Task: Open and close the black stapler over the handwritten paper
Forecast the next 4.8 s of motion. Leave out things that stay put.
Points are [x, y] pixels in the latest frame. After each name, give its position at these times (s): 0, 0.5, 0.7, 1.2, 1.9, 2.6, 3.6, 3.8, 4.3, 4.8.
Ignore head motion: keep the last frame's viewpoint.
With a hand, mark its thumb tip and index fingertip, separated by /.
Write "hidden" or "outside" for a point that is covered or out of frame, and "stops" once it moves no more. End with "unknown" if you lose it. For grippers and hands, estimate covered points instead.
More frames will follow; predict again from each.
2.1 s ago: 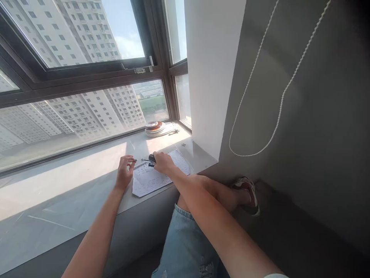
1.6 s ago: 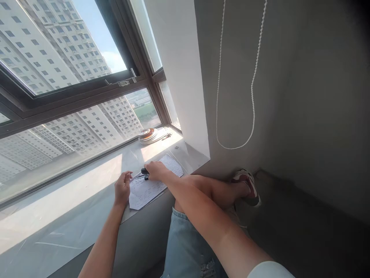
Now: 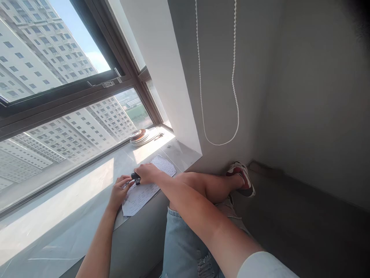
black stapler: [137, 178] [137, 178] [136, 178] [136, 177] [137, 178] [137, 177] [142, 171] [143, 171] [143, 170] [143, 174]
left hand: [134, 182]/[134, 181] [133, 182]/[134, 182] [133, 181]/[134, 182] [123, 179]/[125, 179] [134, 182]/[134, 180] [134, 182]/[134, 180] [132, 181]/[134, 177] [132, 182]/[133, 179] stops
right hand: [139, 182]/[138, 176] [139, 181]/[138, 176] [139, 181]/[138, 176] [140, 181]/[139, 175] [139, 182]/[139, 176] [139, 180]/[138, 175] [143, 171]/[142, 170] [144, 171]/[142, 171] [139, 174]/[141, 171] [142, 164]/[146, 167]

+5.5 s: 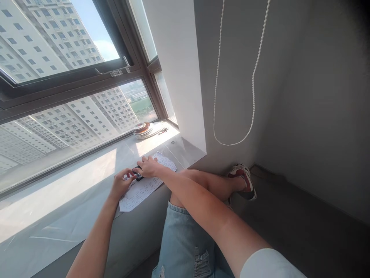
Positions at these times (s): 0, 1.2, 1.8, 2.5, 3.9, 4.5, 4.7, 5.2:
black stapler: [140, 172] [156, 154] [153, 160] stops
handwritten paper: [146, 184] [115, 190] [112, 195] [108, 197] [114, 195] stops
left hand: [137, 175]/[133, 176] [141, 181]/[138, 174] [149, 179]/[149, 169] [152, 180]/[153, 168] stops
right hand: [135, 171]/[138, 168] [158, 156]/[153, 154] [154, 163]/[149, 160] [149, 154]/[151, 158] [153, 153]/[155, 157] stops

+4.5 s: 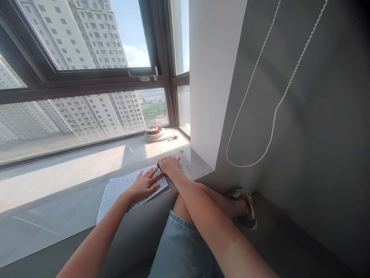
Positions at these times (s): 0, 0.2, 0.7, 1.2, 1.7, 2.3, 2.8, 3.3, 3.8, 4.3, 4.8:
black stapler: [161, 165] [161, 166] [161, 166] [160, 166] [160, 166] [160, 166] [164, 166] [170, 163] [162, 165] [168, 154] [156, 157]
right hand: [162, 159]/[163, 163] [162, 159]/[163, 163] [162, 160]/[163, 164] [160, 159]/[162, 163] [158, 161]/[162, 163] [160, 161]/[161, 164] [159, 162]/[162, 163] [159, 162]/[162, 161] [157, 157]/[160, 158] [171, 157]/[171, 154] [157, 160]/[159, 158]

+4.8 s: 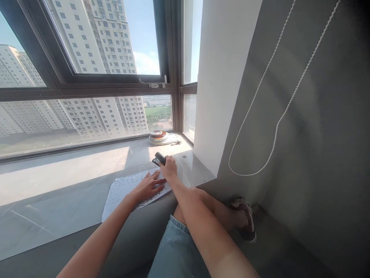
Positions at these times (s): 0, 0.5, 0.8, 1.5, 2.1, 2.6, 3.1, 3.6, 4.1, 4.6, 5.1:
black stapler: [160, 160] [149, 171] [161, 167] [179, 165] [187, 165] [177, 168] [131, 178] [153, 176] [164, 169] stops
handwritten paper: [136, 192] [131, 196] [147, 188] [167, 174] [174, 174] [164, 177] [114, 194] [137, 191] [151, 183] stops
left hand: [163, 186]/[168, 180] [114, 175]/[112, 174] [100, 183]/[90, 182] [98, 181]/[90, 182] [98, 181]/[91, 183] [99, 183]/[91, 185] [87, 185]/[93, 183] [87, 186]/[92, 182] [123, 175]/[127, 170] [144, 177]/[146, 171] [145, 176]/[145, 169]
right hand: [161, 163]/[163, 161] [151, 174]/[153, 171] [164, 171]/[164, 167] [181, 167]/[182, 165] [188, 153]/[186, 155] [171, 161]/[170, 161] [122, 173]/[124, 175] [147, 174]/[147, 175] [165, 174]/[164, 166] [161, 173]/[161, 165] [165, 173]/[166, 165]

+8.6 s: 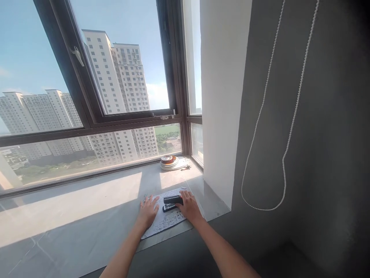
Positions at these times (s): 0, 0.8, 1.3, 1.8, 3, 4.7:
right hand: [178, 203]/[178, 195] [179, 205]/[180, 197] [178, 203]/[180, 197] [177, 209]/[178, 200] [173, 203]/[172, 196] [195, 177]/[192, 178]

